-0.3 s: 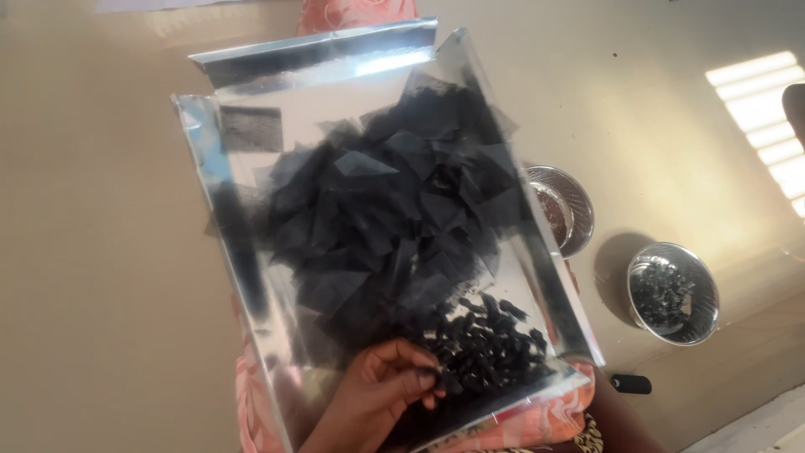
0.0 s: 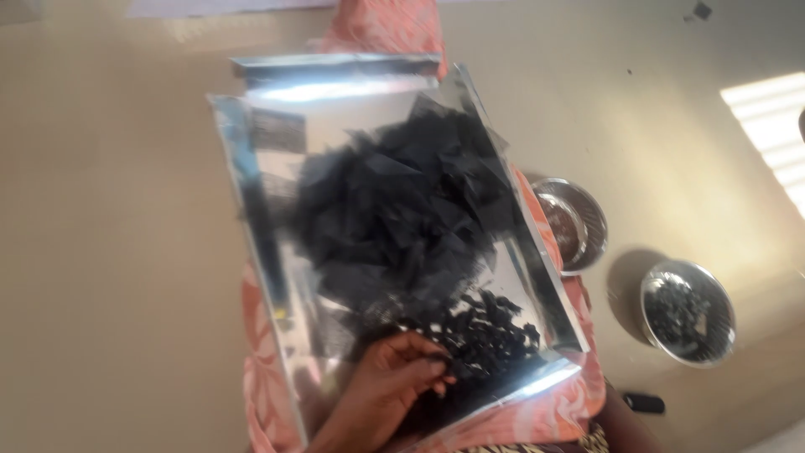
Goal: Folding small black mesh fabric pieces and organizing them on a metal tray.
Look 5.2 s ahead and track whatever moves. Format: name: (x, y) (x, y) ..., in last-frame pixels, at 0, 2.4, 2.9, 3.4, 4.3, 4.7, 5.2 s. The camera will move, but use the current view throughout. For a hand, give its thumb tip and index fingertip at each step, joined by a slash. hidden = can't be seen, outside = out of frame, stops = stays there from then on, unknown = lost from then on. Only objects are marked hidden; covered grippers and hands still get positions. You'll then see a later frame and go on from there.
shiny metal tray: (392, 245) (392, 245) (392, 245) (392, 245) (372, 285) (376, 278) (376, 278)
pink leaf-print cloth: (384, 28) hidden hidden (334, 63) stops
steel bowl with reddish-brown seeds: (566, 225) (566, 225) (566, 225) (566, 225) (566, 225) (566, 225) (576, 255)
small black mesh fabric piece: (441, 364) hidden hidden (450, 415) (430, 371) (423, 362) (426, 357)

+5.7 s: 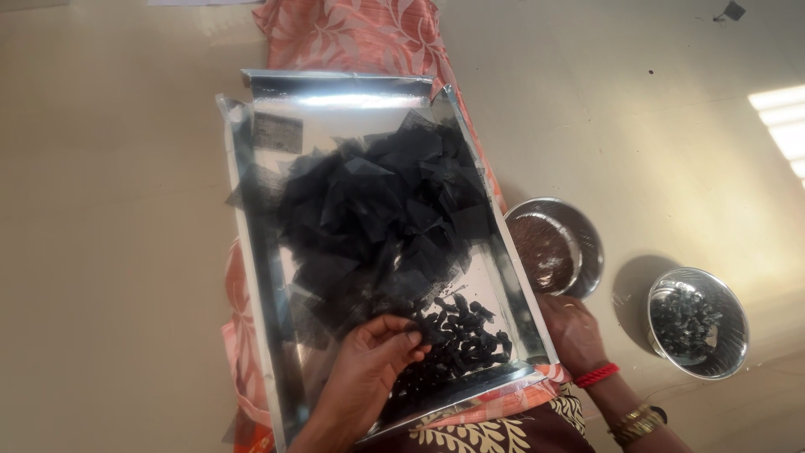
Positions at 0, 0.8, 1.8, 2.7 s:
steel bowl with reddish-brown seeds: (551, 250) (529, 251) stops
small black mesh fabric piece: (425, 331) (420, 344) (420, 353) (432, 361)
left hand: (412, 336)/(414, 330) (410, 351)/(411, 341) (416, 368)/(419, 349) (424, 378)/(425, 366)
right hand: (544, 313)/(533, 294) (514, 299)/(496, 271) (430, 359)/(421, 353) (444, 356)/(448, 365)

